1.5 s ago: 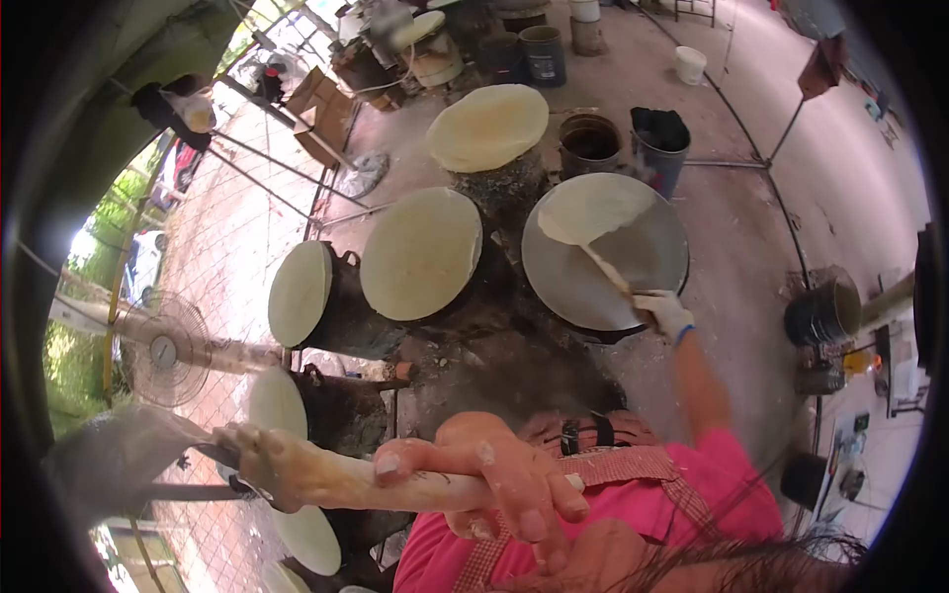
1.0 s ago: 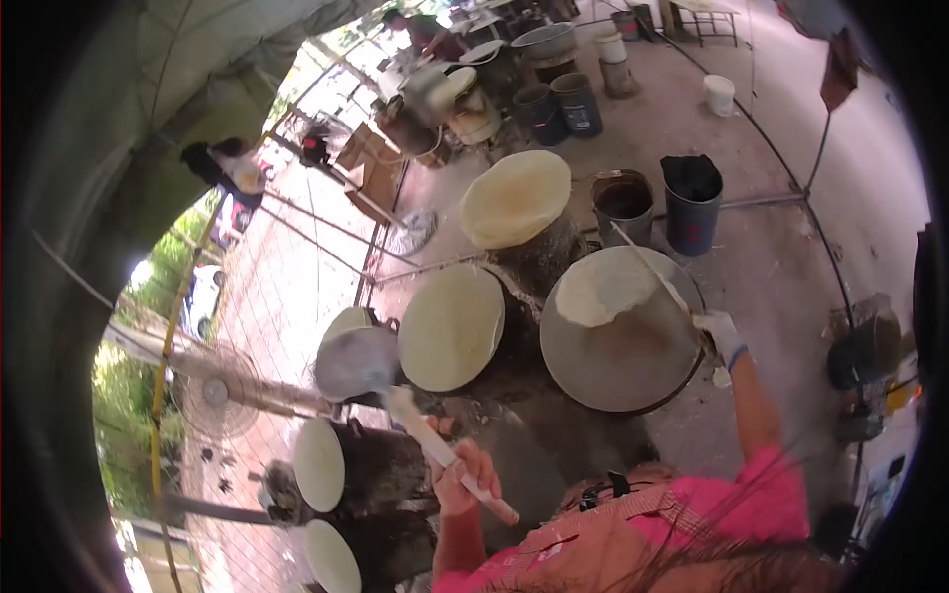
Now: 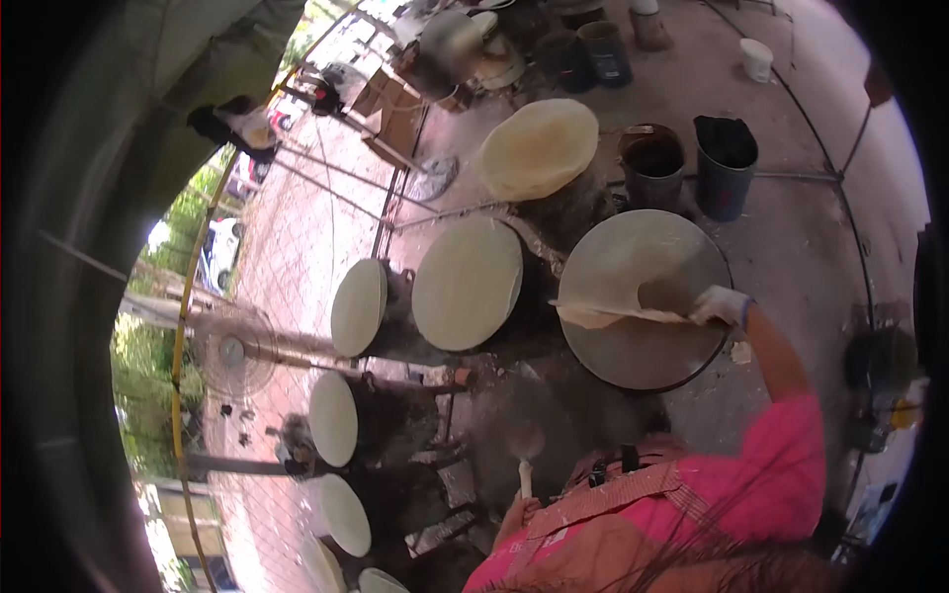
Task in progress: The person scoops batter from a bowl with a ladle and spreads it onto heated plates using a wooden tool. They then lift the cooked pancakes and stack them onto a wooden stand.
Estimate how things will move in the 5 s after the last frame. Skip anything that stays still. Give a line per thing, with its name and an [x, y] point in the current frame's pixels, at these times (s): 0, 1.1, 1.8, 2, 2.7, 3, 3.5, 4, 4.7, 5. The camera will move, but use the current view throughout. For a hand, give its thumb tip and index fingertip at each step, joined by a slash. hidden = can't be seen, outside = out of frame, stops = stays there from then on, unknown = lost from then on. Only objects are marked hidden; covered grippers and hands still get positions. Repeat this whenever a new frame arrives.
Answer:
metal ladle with wooden handle: [525, 468] [506, 495] [487, 507] [488, 507] [511, 487] [529, 473] [530, 479] [504, 476] [564, 371] [575, 394]
long flat wooden spreader: [630, 313] [728, 391] [631, 405] [683, 399] [687, 389] [672, 394] [671, 331] [686, 365] [718, 362] [659, 394]
left hand: [531, 498]/[526, 493] [513, 520]/[501, 528] [485, 536]/[474, 543] [490, 539]/[479, 548] [511, 514]/[508, 516] [524, 503]/[516, 512] [524, 502]/[516, 513] [498, 497]/[488, 509] [580, 390]/[572, 391] [580, 415]/[579, 409]
right hand: [697, 322]/[690, 317] [786, 425]/[784, 424] [645, 452]/[648, 445] [685, 447]/[694, 438] [693, 439]/[699, 434] [691, 448]/[699, 442] [702, 344]/[698, 338] [698, 401]/[698, 396] [726, 410]/[731, 407] [679, 453]/[683, 446]

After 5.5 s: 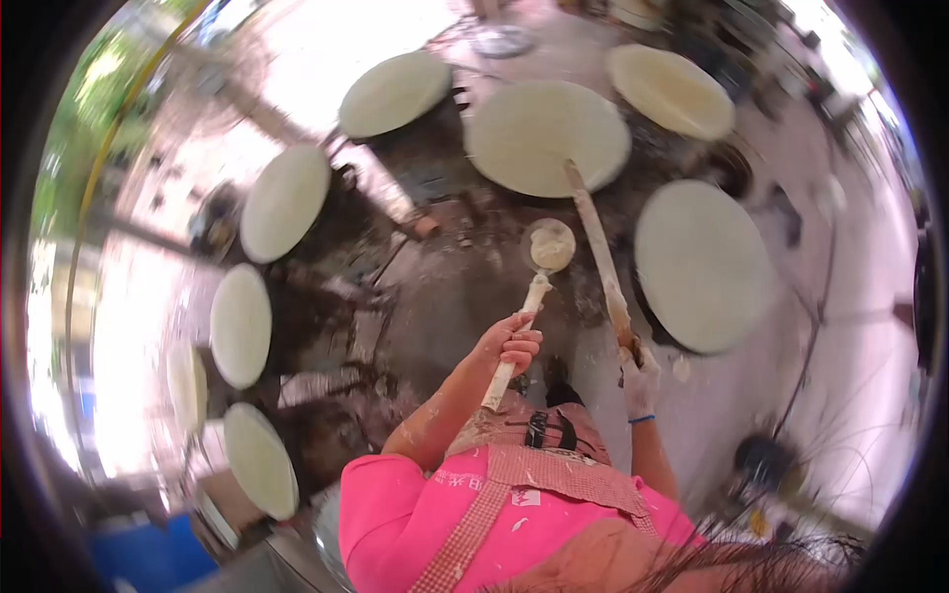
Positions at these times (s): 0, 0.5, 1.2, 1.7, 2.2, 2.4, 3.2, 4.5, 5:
metal ladle with wooden handle: [535, 295] [409, 336] [488, 203] [581, 118] [587, 123] [587, 122] [410, 234] [376, 516] [324, 492]
long flat wooden spreader: [601, 259] [565, 196] [629, 159] [625, 161] [628, 156] [624, 158] [618, 160] [243, 533] [122, 371]
large thin round pancake: [261, 460] [261, 460] [261, 460] [261, 460] [261, 460] [261, 460] [261, 460] [261, 460] [152, 421]
left hand: [531, 313]/[541, 307] [412, 348]/[405, 365] [482, 217]/[469, 229] [589, 128]/[582, 133] [599, 136]/[592, 134] [598, 133]/[591, 133] [408, 251]/[404, 258] [390, 517]/[401, 523] [335, 496]/[336, 492]
right hand: [629, 350]/[633, 339] [585, 251]/[588, 240] [637, 213]/[642, 214] [630, 221]/[633, 219] [633, 211]/[639, 211] [627, 210]/[632, 212] [613, 216]/[620, 213] [224, 490]/[225, 488] [132, 380]/[137, 379]

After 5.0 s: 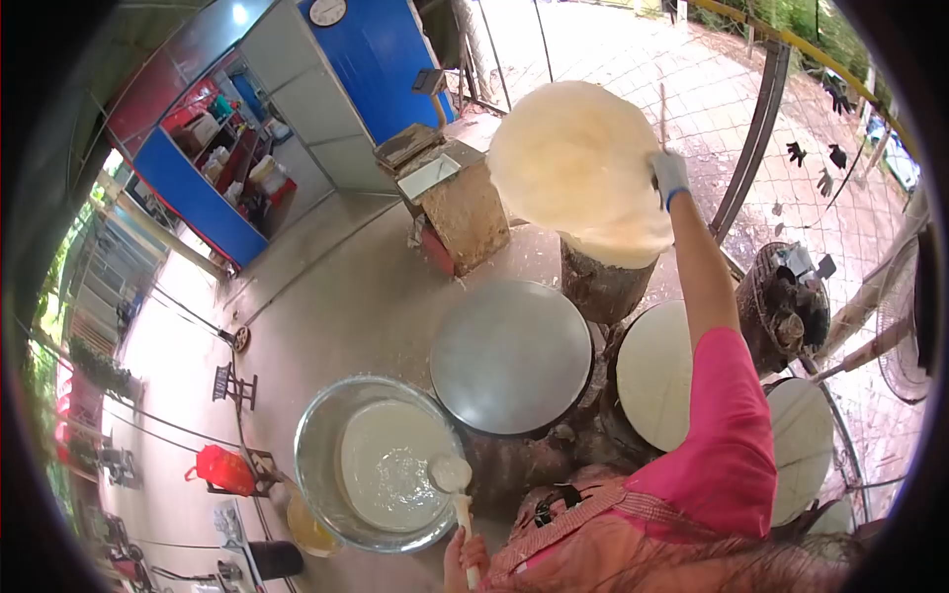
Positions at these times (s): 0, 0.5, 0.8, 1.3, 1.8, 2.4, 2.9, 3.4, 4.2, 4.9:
metal ladle with wooden handle: [463, 510] [461, 505] [411, 507] [379, 517] [249, 488] [304, 508] [434, 477] [499, 341] [429, 407] [426, 422]
long flat wooden spreader: [663, 133] [676, 231] [574, 218] [390, 489] [330, 460] [395, 499] [532, 509] [556, 382] [565, 347] [548, 347]
large thin round pancake: [575, 160] [611, 216] stops
left hand: [457, 525]/[462, 540] [461, 511]/[468, 511] [426, 531]/[428, 519] [392, 510]/[395, 505] [259, 503]/[259, 502] [306, 517]/[302, 527] [424, 468]/[421, 478] [504, 363]/[496, 344] [423, 456]/[413, 424] [421, 479]/[412, 447]
right hand: [650, 153]/[649, 163] [658, 240]/[656, 250] [602, 267]/[606, 260] [423, 481]/[436, 471] [388, 485]/[391, 470] [453, 524]/[457, 513] [578, 548]/[590, 539] [581, 431]/[590, 426] [572, 383]/[573, 379] [570, 382]/[569, 379]

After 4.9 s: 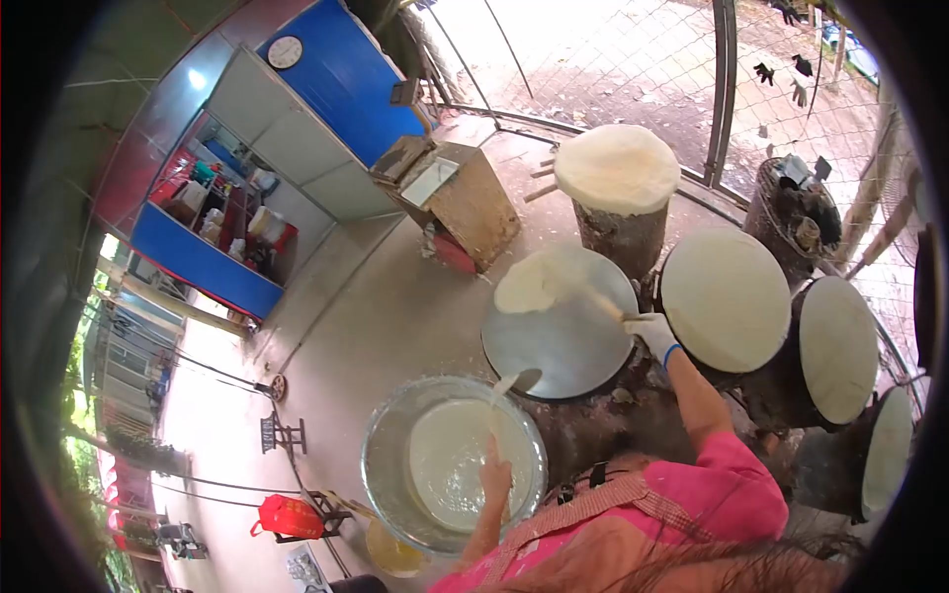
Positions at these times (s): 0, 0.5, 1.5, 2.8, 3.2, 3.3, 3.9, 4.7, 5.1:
metal ladle with wooden handle: [497, 403] [499, 406] [488, 475] [491, 524] [478, 533] [466, 545] [481, 562] [517, 519] [521, 515]
long flat wooden spreader: [596, 299] [566, 305] [574, 319] [658, 351] [550, 409] [598, 406] [595, 380] [605, 383] [621, 293]
left hand: [504, 463]/[488, 433] [515, 466]/[493, 441] [521, 502]/[493, 491] [522, 552]/[503, 541] [494, 563]/[490, 560] [484, 575]/[480, 583] [492, 587]/outside [516, 550]/[509, 564] [527, 549]/[521, 561]
right hand: [626, 326]/[623, 325] [611, 324]/[611, 326] [620, 307]/[612, 305] [720, 348]/[719, 349] [596, 451]/[601, 445] [627, 446]/[634, 440] [614, 411]/[620, 403] [636, 403]/[642, 398] [636, 300]/[632, 293]

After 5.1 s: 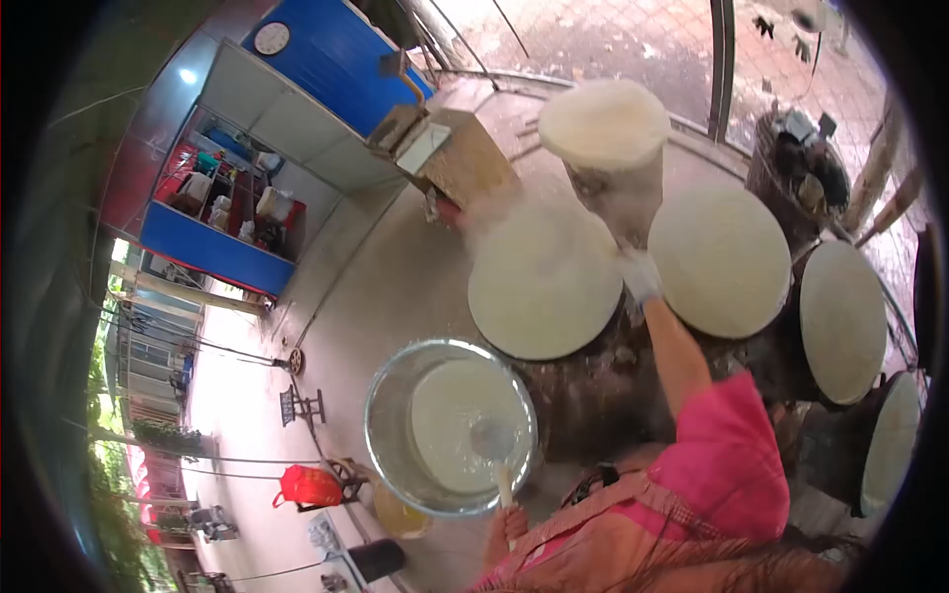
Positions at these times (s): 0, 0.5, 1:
metal ladle with wooden handle: [503, 476] [474, 483] [471, 450]
long flat wooden spreader: [601, 252] [568, 324] [584, 294]
left hand: [508, 511]/[501, 522] [477, 500]/[472, 514] [474, 466]/[468, 479]
right hand: [616, 259]/[613, 251] [594, 363]/[594, 358] [623, 311]/[630, 312]

